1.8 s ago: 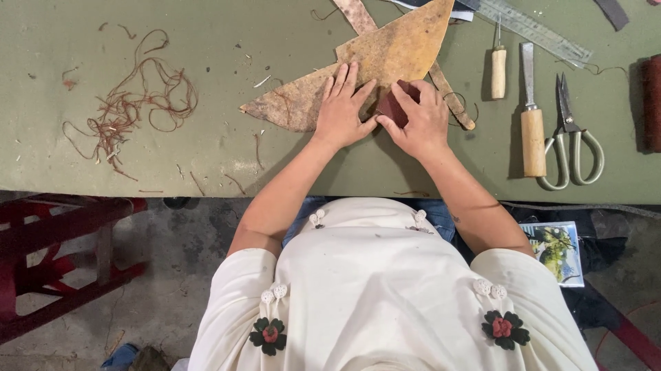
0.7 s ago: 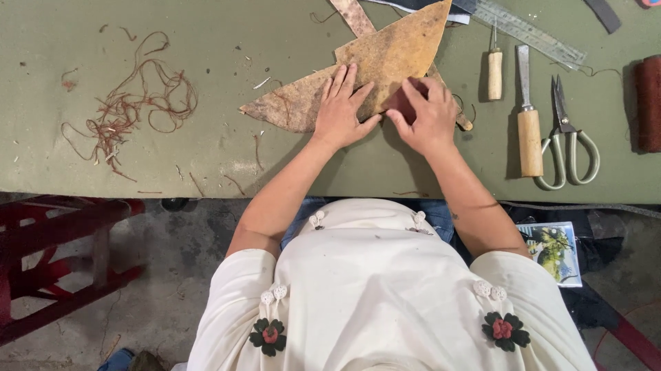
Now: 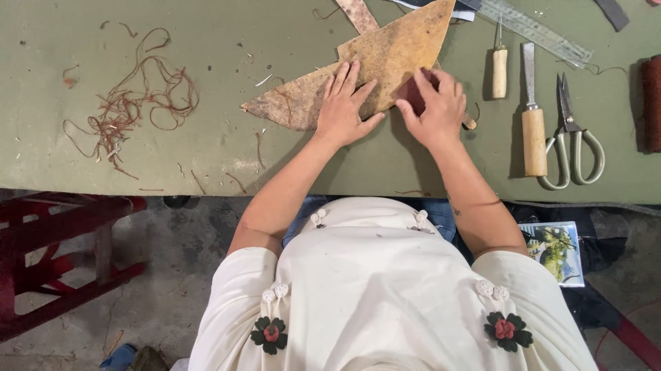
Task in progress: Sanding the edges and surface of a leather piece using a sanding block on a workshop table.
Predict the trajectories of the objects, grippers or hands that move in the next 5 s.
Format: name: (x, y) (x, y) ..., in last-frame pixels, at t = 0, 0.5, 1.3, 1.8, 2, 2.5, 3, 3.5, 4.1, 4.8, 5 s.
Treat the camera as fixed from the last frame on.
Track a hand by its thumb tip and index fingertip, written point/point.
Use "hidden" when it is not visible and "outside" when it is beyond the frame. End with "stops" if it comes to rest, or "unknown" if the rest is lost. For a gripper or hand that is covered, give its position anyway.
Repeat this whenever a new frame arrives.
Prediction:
dark red sanding block: (416, 91) (405, 99) (404, 100) (416, 85) (409, 94) (404, 99) (414, 85) (420, 78) (408, 97) (417, 82) (413, 89)
right hand: (400, 99)/(416, 70) (389, 108)/(404, 80) (389, 113)/(402, 82) (401, 96)/(416, 69) (394, 107)/(409, 77) (390, 115)/(404, 83) (398, 99)/(414, 69) (402, 91)/(422, 59) (394, 111)/(409, 81) (403, 95)/(421, 64) (398, 102)/(416, 72)

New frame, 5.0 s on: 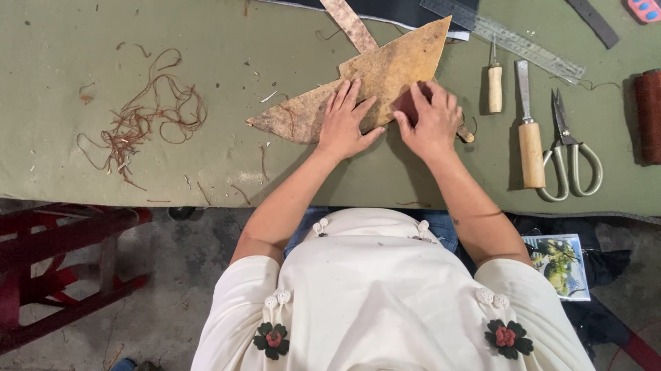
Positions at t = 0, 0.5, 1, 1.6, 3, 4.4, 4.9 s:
dark red sanding block: (411, 103) (415, 96) (417, 93) (401, 113) (413, 103) (383, 128) (389, 119)
left hand: (381, 131)/(374, 99) (382, 131)/(375, 98) (381, 131)/(375, 98) (382, 132)/(375, 99) (380, 129)/(377, 100) (367, 117)/(374, 102) (366, 115)/(374, 100)
right hand: (397, 116)/(413, 88) (401, 108)/(418, 80) (401, 103)/(421, 76) (387, 125)/(404, 97) (399, 117)/(416, 88) (370, 145)/(380, 115) (378, 135)/(389, 105)

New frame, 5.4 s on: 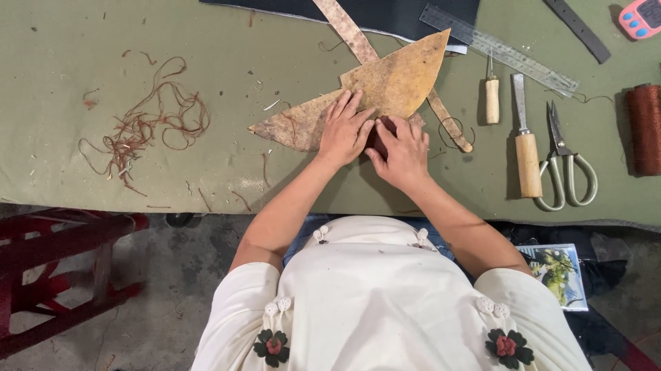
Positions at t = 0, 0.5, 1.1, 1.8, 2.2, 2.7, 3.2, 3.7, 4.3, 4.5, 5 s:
dark red sanding block: (381, 137) (378, 137) (376, 141) (379, 138) (380, 137) (385, 134) (405, 118) (397, 128) (407, 117) (390, 135) (392, 134)
right hand: (369, 154)/(378, 124) (368, 153)/(374, 125) (367, 156)/(372, 130) (369, 153)/(377, 125) (371, 153)/(378, 124) (375, 151)/(383, 120) (391, 131)/(406, 105) (386, 144)/(397, 115) (395, 131)/(409, 104) (380, 150)/(390, 122) (382, 150)/(391, 121)

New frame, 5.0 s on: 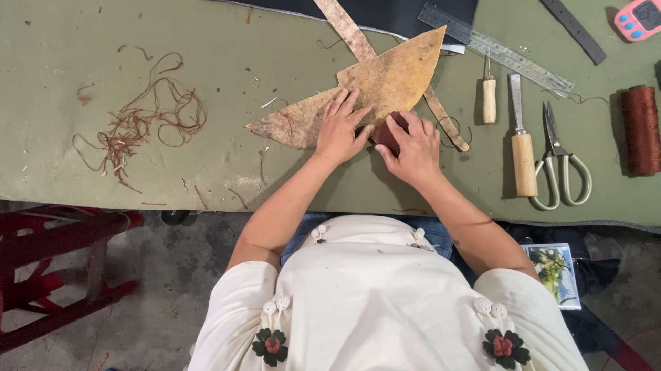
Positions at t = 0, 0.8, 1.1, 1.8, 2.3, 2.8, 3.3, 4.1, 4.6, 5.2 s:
tan curved leather piece: (359, 93) (359, 94) (358, 93) (353, 93) (262, 20) (316, 74) (349, 106) (307, 64) (325, 81) (339, 95)
dark red sanding block: (389, 133) (385, 138) (392, 125) (432, 116) (436, 114) (436, 114) (433, 115) (471, 108) (457, 105) (448, 122)
left hand: (372, 128)/(370, 109) (371, 127)/(369, 109) (371, 128)/(371, 109) (375, 132)/(372, 112) (228, 48)/(237, 68) (275, 83)/(284, 89) (343, 128)/(336, 126) (307, 104)/(312, 109) (345, 120)/(348, 127) (355, 130)/(360, 129)
right hand: (380, 149)/(389, 120) (373, 155)/(381, 124) (380, 142)/(392, 109) (413, 124)/(448, 95) (419, 121)/(451, 95) (418, 121)/(448, 96) (414, 122)/(450, 96) (498, 116)/(488, 101) (465, 112)/(483, 93) (450, 115)/(464, 94)

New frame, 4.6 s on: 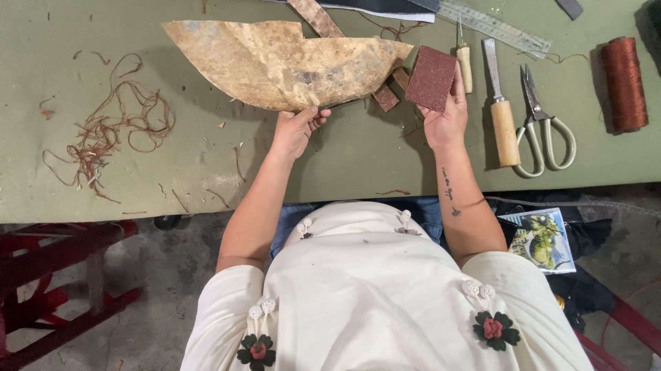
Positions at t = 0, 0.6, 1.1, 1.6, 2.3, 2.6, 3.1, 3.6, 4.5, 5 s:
tan curved leather piece: (289, 68) (305, 81) (306, 86) stops
dark red sanding block: (432, 78) (423, 98) (351, 119) (387, 92) (380, 98) (374, 99) (360, 113) (367, 99) (369, 100) (362, 112)
left hand: (317, 107)/(321, 113) (328, 117)/(334, 114) (332, 120)/(338, 117) (343, 131)/(345, 116) (343, 113)/(339, 99) (328, 113)/(335, 97) (324, 107)/(328, 91) (322, 106)/(329, 95) (331, 110)/(335, 104) (332, 110)/(335, 106)
right hand: (439, 85)/(457, 63) (423, 90)/(437, 66) (342, 123)/(358, 85) (379, 112)/(389, 77) (369, 113)/(382, 86) (366, 116)/(374, 88) (355, 132)/(358, 105) (359, 114)/(365, 89) (361, 116)/(367, 90) (357, 130)/(359, 104)

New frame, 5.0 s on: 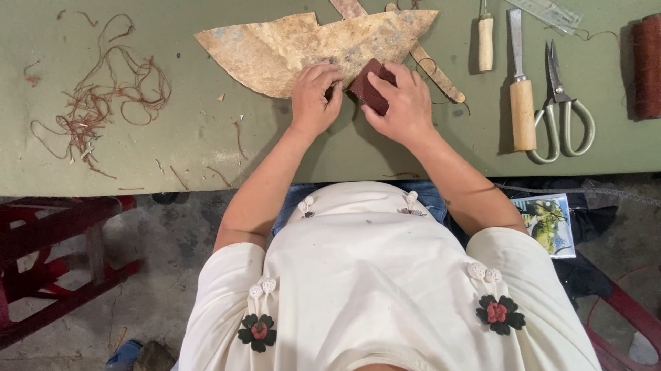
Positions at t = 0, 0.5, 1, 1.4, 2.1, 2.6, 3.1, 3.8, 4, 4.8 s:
dark red sanding block: (372, 86) (391, 68) (376, 82) (373, 81) (372, 76) (376, 72) (383, 65) (380, 70) (384, 64) (385, 58)
right hand: (366, 105)/(369, 76) (380, 83)/(389, 55) (368, 102)/(376, 72) (366, 102)/(373, 73) (365, 95)/(370, 68) (371, 92)/(375, 64) (373, 89)/(380, 56) (370, 94)/(378, 58) (374, 87)/(381, 52) (374, 80)/(384, 45)

